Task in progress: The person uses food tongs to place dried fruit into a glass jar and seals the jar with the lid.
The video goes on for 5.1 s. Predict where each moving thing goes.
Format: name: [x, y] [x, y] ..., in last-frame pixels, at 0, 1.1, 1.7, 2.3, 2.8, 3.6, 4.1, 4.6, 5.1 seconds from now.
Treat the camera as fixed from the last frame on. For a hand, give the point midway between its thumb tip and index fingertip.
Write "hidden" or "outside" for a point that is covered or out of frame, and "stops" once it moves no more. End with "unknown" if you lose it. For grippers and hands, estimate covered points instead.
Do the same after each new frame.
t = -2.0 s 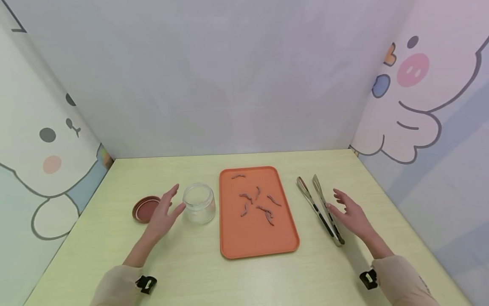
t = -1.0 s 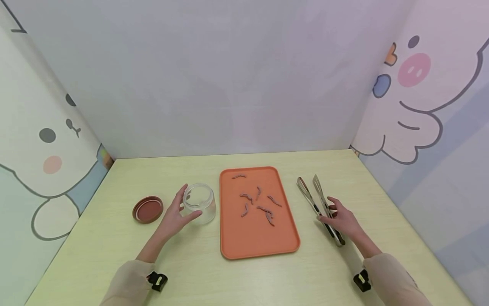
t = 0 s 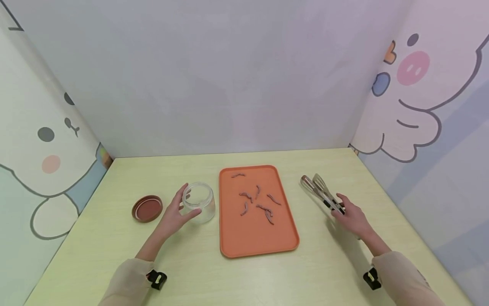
metal food tongs: [324, 196] [316, 196] [303, 203] [297, 205] [295, 205] [293, 206] [294, 203] [297, 194] [289, 182]
dried fruit strip: [274, 200] [274, 200] [274, 200] [274, 200] [274, 200] [273, 199] [274, 196] [275, 186] [266, 174]
right hand: [338, 204] [328, 204] [316, 211] [308, 213] [305, 213] [303, 215] [305, 212] [309, 203] [301, 192]

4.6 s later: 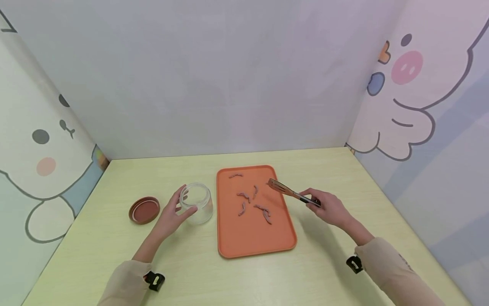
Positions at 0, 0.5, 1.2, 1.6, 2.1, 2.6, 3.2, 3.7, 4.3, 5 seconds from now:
metal food tongs: [294, 194] [287, 182] [260, 180] [242, 185] [227, 190] [223, 191] [252, 174] [276, 175] [284, 195] [286, 208]
dried fruit strip: [273, 186] [264, 174] [234, 173] [214, 180] [199, 186] hidden hidden hidden hidden hidden
right hand: [306, 202] [298, 191] [273, 188] [257, 192] [241, 196] [237, 196] [263, 182] [286, 183] [296, 203] [296, 215]

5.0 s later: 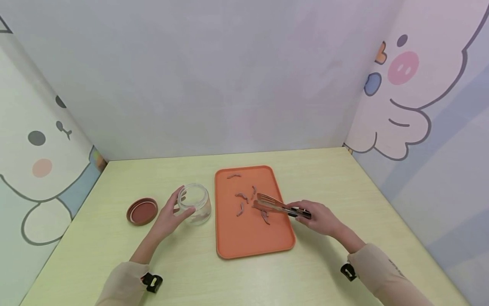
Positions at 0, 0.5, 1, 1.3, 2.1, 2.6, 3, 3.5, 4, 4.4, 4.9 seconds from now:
metal food tongs: [283, 208] [281, 209] [280, 208] [280, 208] [284, 202] [282, 193] [276, 186] [260, 180] [239, 183] [225, 188] [216, 193]
dried fruit strip: [258, 208] [258, 208] [259, 207] [259, 206] [262, 198] [259, 188] [252, 181] [235, 176] [211, 182] [198, 188] hidden
right hand: [294, 215] [291, 215] [291, 213] [291, 215] [294, 209] [293, 201] [287, 193] [273, 186] [253, 188] [240, 193] [231, 197]

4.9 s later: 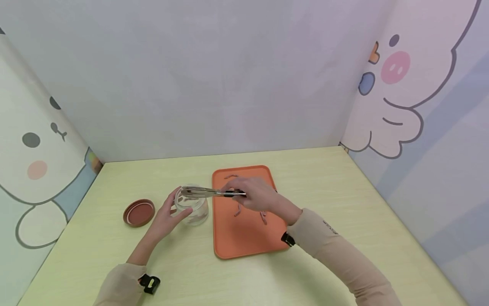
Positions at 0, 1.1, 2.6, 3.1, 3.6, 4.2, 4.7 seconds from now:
metal food tongs: [213, 193] [262, 187] [285, 211] [284, 212] [285, 210] [286, 200] [283, 189]
dried fruit strip: [264, 211] [264, 211] [264, 211] [264, 208] [264, 207] [265, 197] [260, 185]
right hand: [228, 196] [274, 195] [296, 220] [296, 221] [297, 219] [298, 209] [295, 198]

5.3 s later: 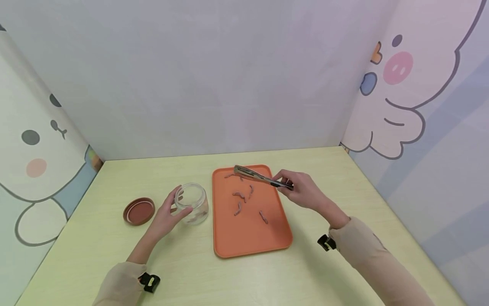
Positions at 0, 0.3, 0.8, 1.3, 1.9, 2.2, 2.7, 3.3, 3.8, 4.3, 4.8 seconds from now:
metal food tongs: [264, 178] [252, 176] [232, 179] [217, 185] [211, 191] [217, 191] [243, 189] [267, 194] [281, 201] [287, 213] [286, 219]
dried fruit strip: [241, 176] [229, 174] [209, 178] [195, 186] [191, 195] hidden hidden hidden hidden hidden hidden
right hand: [276, 187] [266, 185] [247, 186] [231, 191] [226, 198] [231, 198] [254, 197] [280, 204] [293, 211] [298, 223] [298, 228]

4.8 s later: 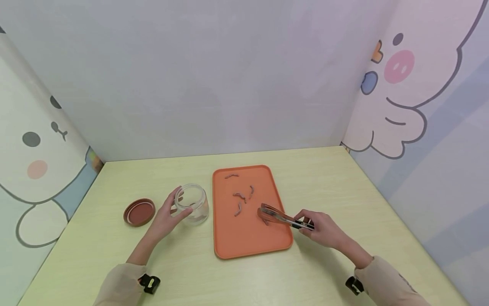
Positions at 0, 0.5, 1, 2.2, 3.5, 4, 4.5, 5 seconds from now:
metal food tongs: [287, 219] [287, 221] [288, 222] [283, 203] [245, 191] [230, 186] [215, 187] [210, 191]
dried fruit strip: [264, 218] [264, 218] [265, 218] [261, 198] [220, 187] [205, 182] [191, 185] [187, 190]
right hand: [299, 229] [299, 231] [300, 231] [295, 213] [258, 199] [245, 193] [229, 192] [224, 197]

